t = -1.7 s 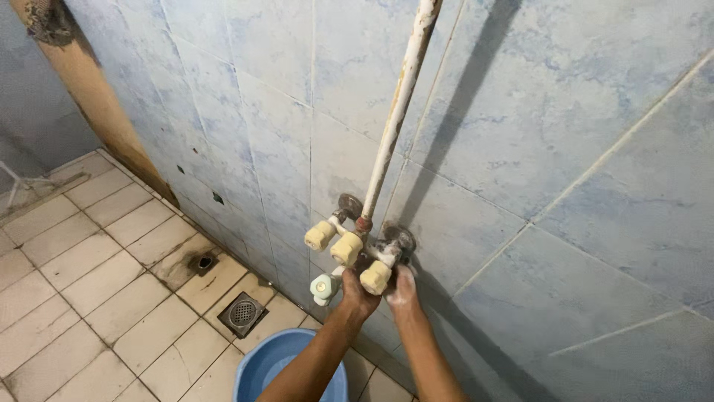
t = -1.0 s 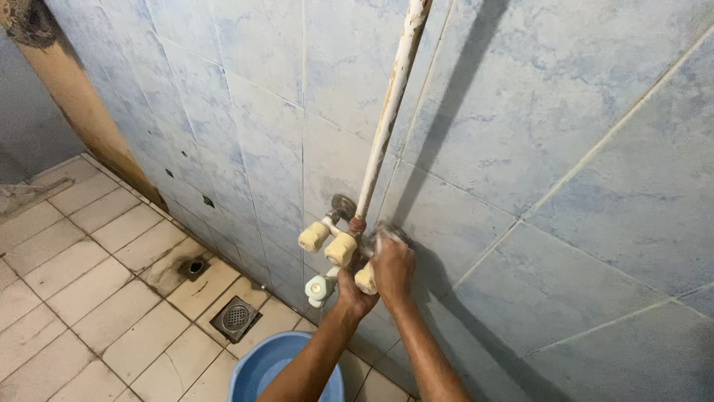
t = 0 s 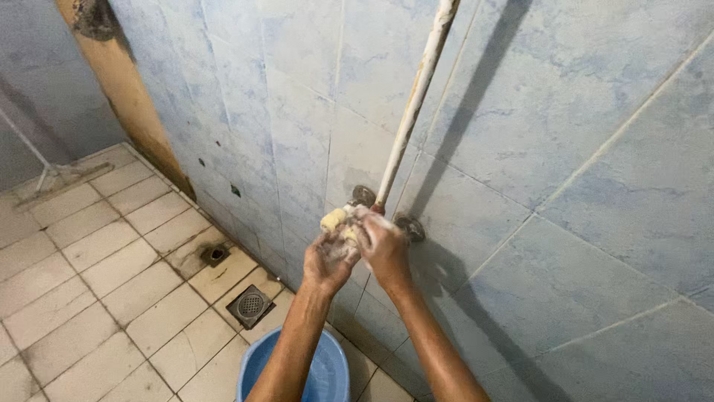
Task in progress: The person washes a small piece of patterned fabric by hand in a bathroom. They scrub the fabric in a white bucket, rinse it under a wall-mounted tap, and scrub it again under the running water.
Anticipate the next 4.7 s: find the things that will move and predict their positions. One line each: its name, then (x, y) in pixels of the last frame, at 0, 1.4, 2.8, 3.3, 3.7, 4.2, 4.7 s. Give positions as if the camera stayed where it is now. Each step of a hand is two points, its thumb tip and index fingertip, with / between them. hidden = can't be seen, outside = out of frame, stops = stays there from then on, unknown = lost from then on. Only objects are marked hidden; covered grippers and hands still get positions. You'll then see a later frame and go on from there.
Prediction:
dark soapy patterned cloth: (349, 231) (355, 249) (359, 247) (355, 244) (367, 239) (351, 243) (386, 251)
left hand: (327, 236)/(337, 233) (331, 243)/(357, 236) (335, 237)/(366, 231) (338, 238)/(367, 232) (340, 239)/(367, 230) (336, 241)/(363, 234) (335, 240)/(361, 235)
right hand: (358, 231)/(358, 219) (350, 241)/(356, 237) (363, 252)/(353, 233) (351, 229)/(354, 227) (369, 251)/(358, 229) (352, 238)/(352, 231) (381, 256)/(393, 238)

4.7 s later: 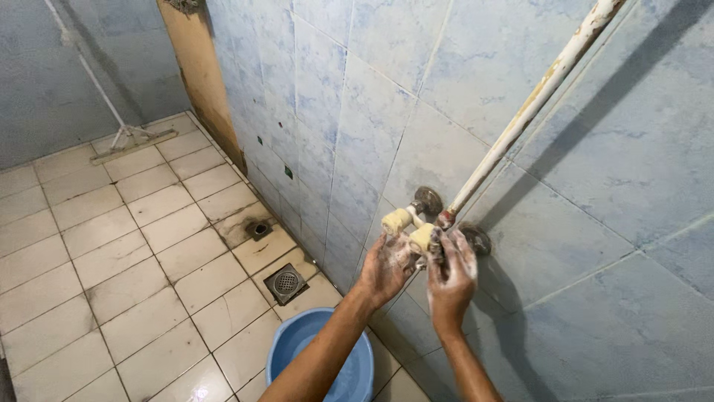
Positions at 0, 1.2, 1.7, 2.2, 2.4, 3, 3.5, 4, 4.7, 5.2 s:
dark soapy patterned cloth: (437, 250) (428, 259) (409, 239) (426, 244) (415, 254) (414, 186) (415, 210) (428, 192) (423, 194) (425, 209)
left hand: (384, 232)/(410, 230) (378, 227)/(401, 228) (384, 211)/(419, 225) (356, 230)/(368, 233) (358, 230)/(371, 235) (379, 205)/(399, 219) (392, 192)/(418, 211) (395, 190)/(419, 207) (393, 190)/(415, 208) (390, 193)/(416, 209)
right hand: (431, 254)/(446, 238) (430, 257)/(429, 247) (408, 253)/(413, 232) (413, 262)/(403, 255) (425, 268)/(399, 258) (417, 193)/(419, 192) (401, 214)/(402, 219) (425, 198)/(423, 192) (413, 201)/(414, 201) (407, 216)/(407, 217)

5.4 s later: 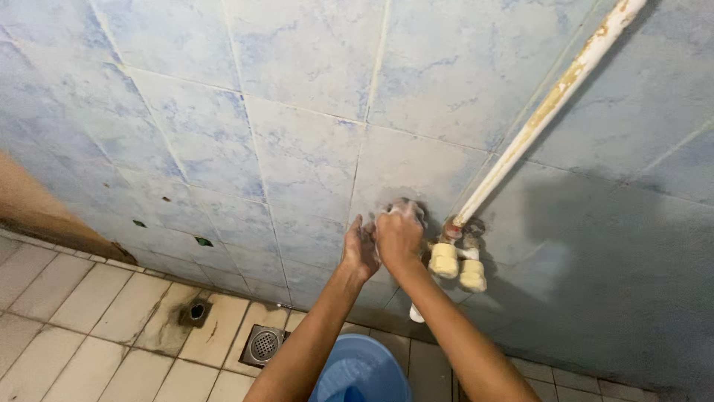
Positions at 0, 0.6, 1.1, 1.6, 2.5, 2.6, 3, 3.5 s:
dark soapy patterned cloth: (402, 210) (408, 205) (401, 208) (410, 208) (444, 224) (460, 230) (451, 236) (467, 210)
left hand: (357, 218)/(383, 221) (368, 213)/(391, 215) (361, 214)/(386, 216) (390, 215)/(406, 220) (421, 219)/(421, 210) (427, 220)/(429, 213) (434, 228)/(430, 227) (453, 207)/(453, 201)
right hand: (394, 226)/(398, 227) (384, 205)/(395, 208) (392, 202)/(399, 204) (409, 213)/(407, 217) (497, 215)/(494, 213) (517, 216)/(517, 213) (445, 238)/(463, 221) (467, 200)/(472, 205)

